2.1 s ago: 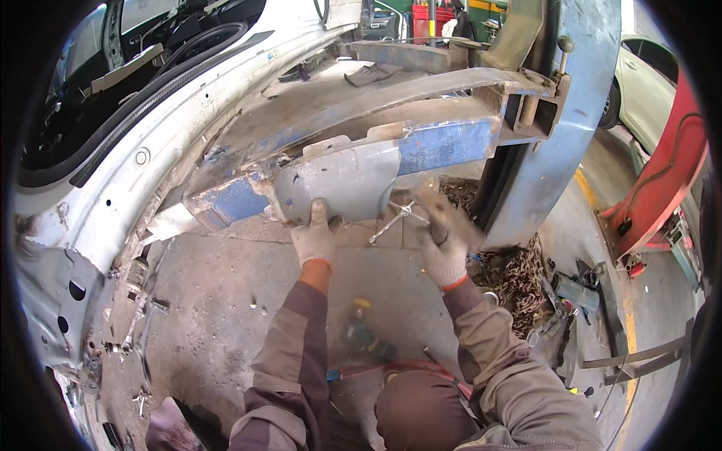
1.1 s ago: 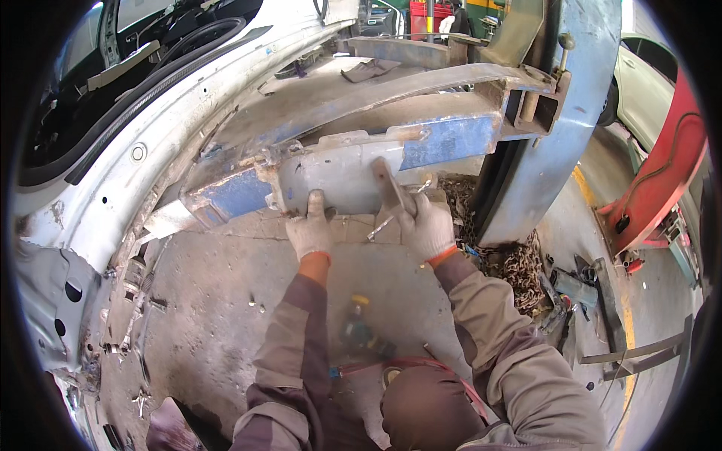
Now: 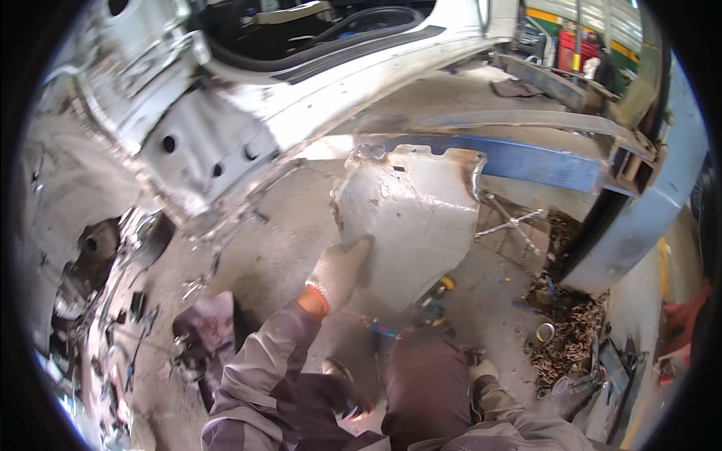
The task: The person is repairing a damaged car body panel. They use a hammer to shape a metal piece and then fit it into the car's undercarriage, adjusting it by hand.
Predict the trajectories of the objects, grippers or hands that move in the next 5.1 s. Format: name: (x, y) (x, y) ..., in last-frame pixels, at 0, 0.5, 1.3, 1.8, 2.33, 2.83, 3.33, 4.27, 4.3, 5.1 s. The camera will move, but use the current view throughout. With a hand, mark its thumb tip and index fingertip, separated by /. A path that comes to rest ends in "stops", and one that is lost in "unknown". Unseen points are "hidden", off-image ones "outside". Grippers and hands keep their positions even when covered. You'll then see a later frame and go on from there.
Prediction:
gray sheet-metal patch panel: (408, 223) (311, 314) (212, 156) (212, 153) (203, 151) (198, 152) stops
left hand: (366, 242)/(370, 259) (252, 360)/(273, 349) (198, 231)/(184, 221) (189, 227)/(172, 224) (215, 216)/(160, 213) (204, 213)/(164, 207) (199, 214)/(163, 208) (185, 222)/(163, 220) (185, 221)/(167, 220) (192, 217)/(171, 218)
right hand: (473, 357)/(480, 358) (370, 296)/(373, 247) (254, 169)/(264, 170) (230, 183)/(235, 193) (231, 183)/(238, 194) (266, 156)/(261, 170) (251, 161)/(246, 185) (254, 164)/(260, 166) (254, 163)/(261, 165) (258, 163)/(275, 161)

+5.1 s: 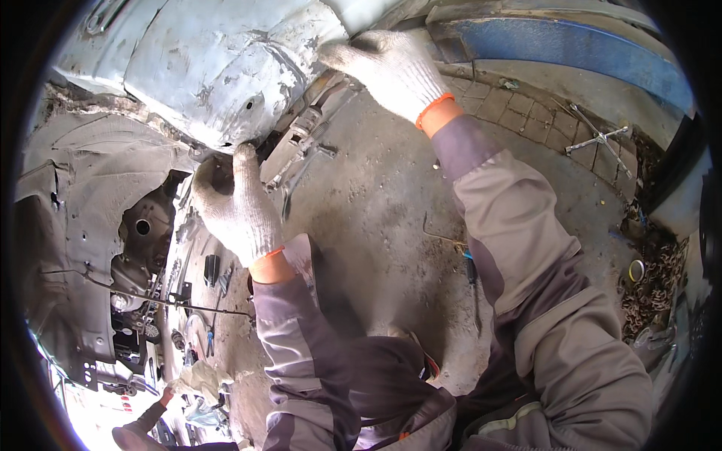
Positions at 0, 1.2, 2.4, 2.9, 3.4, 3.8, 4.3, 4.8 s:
gray sheet-metal patch panel: (226, 65) (232, 53) (226, 58) (222, 60) (250, 51) (250, 63) (232, 65) (241, 49)
left hand: (240, 147)/(215, 159) (249, 131)/(207, 136) (241, 140)/(200, 145) (215, 145)/(169, 147) (236, 95)/(252, 29) (222, 85)/(249, 21) (190, 93)/(198, 54) (222, 85)/(158, 99)
right hand: (319, 57)/(342, 59) (314, 52)/(310, 69) (279, 101)/(307, 92) (251, 127)/(285, 109) (242, 135)/(285, 109) (238, 200)/(269, 144) (309, 121)/(317, 48) (316, 128)/(336, 52)

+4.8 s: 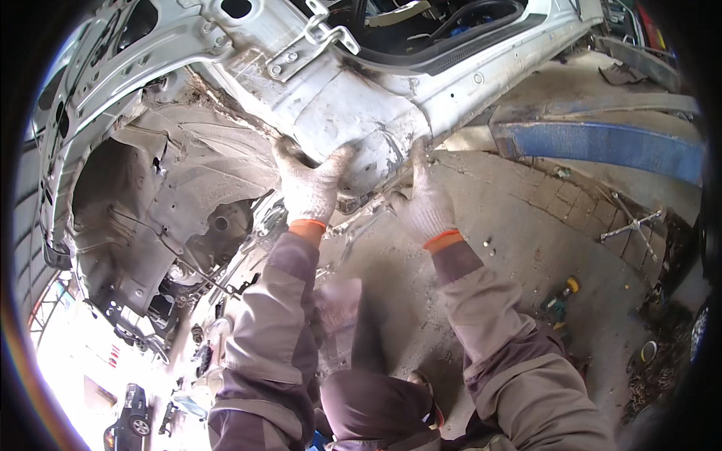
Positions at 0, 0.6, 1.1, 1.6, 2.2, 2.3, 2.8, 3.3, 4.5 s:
left hand: (343, 151)/(286, 138) (337, 158)/(292, 140) (329, 158)/(298, 143) (322, 161)/(301, 155) (330, 205)/(330, 200) (333, 206)/(331, 199) (347, 217)/(341, 204) (351, 213)/(348, 202) (337, 198)/(345, 197)
right hand: (395, 195)/(418, 144) (390, 200)/(413, 145) (389, 201)/(413, 140) (395, 205)/(409, 143) (406, 203)/(413, 141) (410, 202)/(415, 140) (413, 202)/(424, 135) (421, 201)/(431, 135) (418, 200)/(432, 133)

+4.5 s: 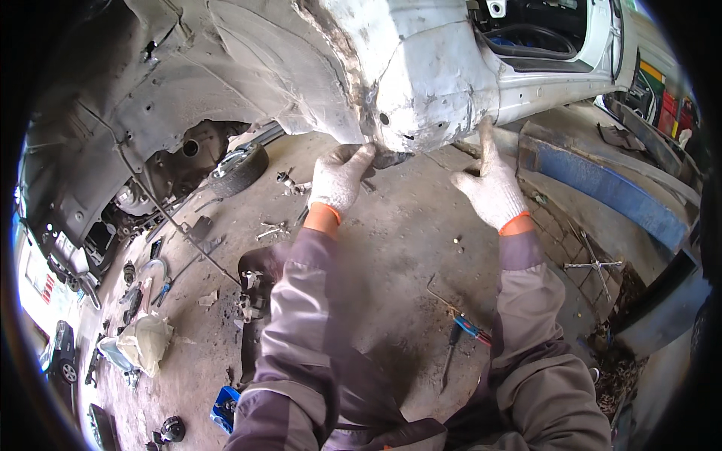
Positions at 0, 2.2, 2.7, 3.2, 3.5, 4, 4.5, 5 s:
gray sheet-metal patch panel: (434, 86) hidden hidden (464, 107) (452, 105) (448, 106) (456, 108) (465, 103)
body hammer: hidden hidden hidden (531, 326) (405, 227) (358, 204) (342, 215) (369, 145)
right hand: (457, 179)/(489, 121) (546, 253)/(551, 250) (495, 401)/(501, 404) (519, 350)/(521, 346) (429, 267)/(439, 260) (382, 235)/(398, 232) (371, 216)/(386, 214) (376, 185)/(386, 196)

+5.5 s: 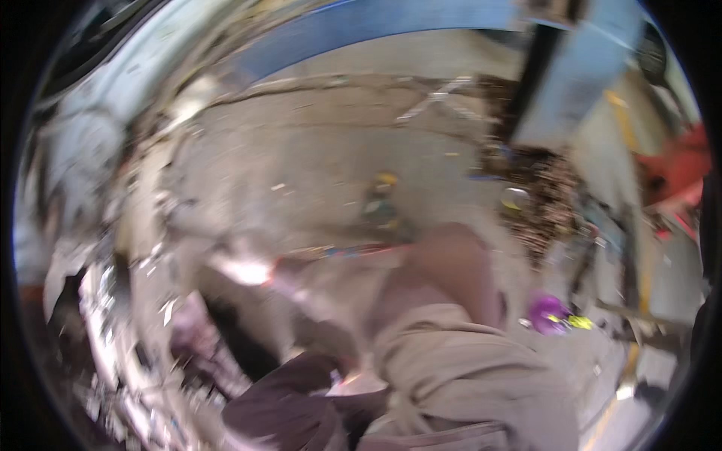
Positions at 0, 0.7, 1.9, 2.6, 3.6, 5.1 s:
gray sheet-metal patch panel: (73, 169) (89, 156) (81, 160) (76, 170) (111, 177) (285, 116)
body hammer: (197, 246) (167, 156) (152, 161) (150, 157) (219, 125) (482, 82)
left hand: (71, 173)/(61, 121) (62, 168)/(56, 105) (53, 173)/(52, 127) (64, 217)/(63, 220) (54, 236)/(81, 198) (181, 220)/(222, 191)
right hand: (210, 260)/(220, 255) (181, 186)/(184, 202) (169, 198)/(182, 207) (169, 193)/(183, 208) (187, 182)/(194, 202) (357, 147)/(354, 134)

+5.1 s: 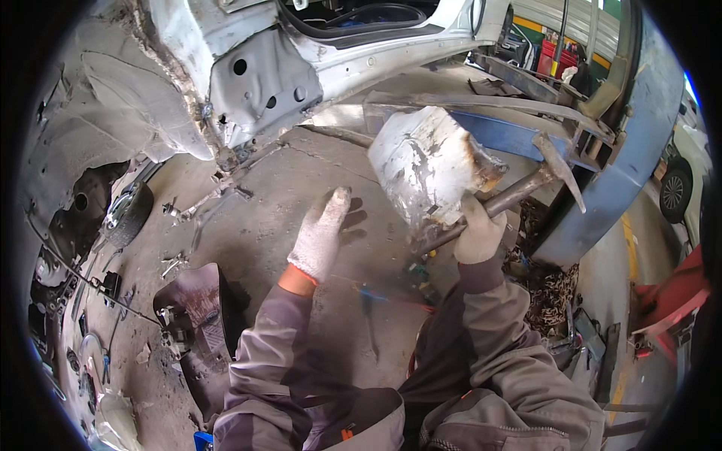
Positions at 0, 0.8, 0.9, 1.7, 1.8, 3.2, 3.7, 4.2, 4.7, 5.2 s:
gray sheet-metal patch panel: (431, 167) (394, 173) (392, 169) (470, 136) (474, 125) (486, 127) (487, 124) (493, 129) stops
body hammer: (530, 186) (468, 283) (508, 237) (532, 172) (541, 180) (494, 168) (504, 162) (526, 184) (506, 161) (521, 170)
left hand: (340, 189)/(352, 191) (366, 215)/(366, 195) (359, 214)/(357, 192) (441, 168)/(441, 170) (444, 152)/(443, 155) (451, 135)/(451, 141) stops
right hand: (465, 200)/(463, 192) (472, 252)/(482, 227) (484, 233)/(496, 210) (504, 184)/(508, 178) (514, 190)/(515, 189) (499, 189)/(499, 188) (504, 187)/(506, 181) (505, 189)/(507, 180) (505, 182)/(506, 180) (504, 179)/(508, 175)

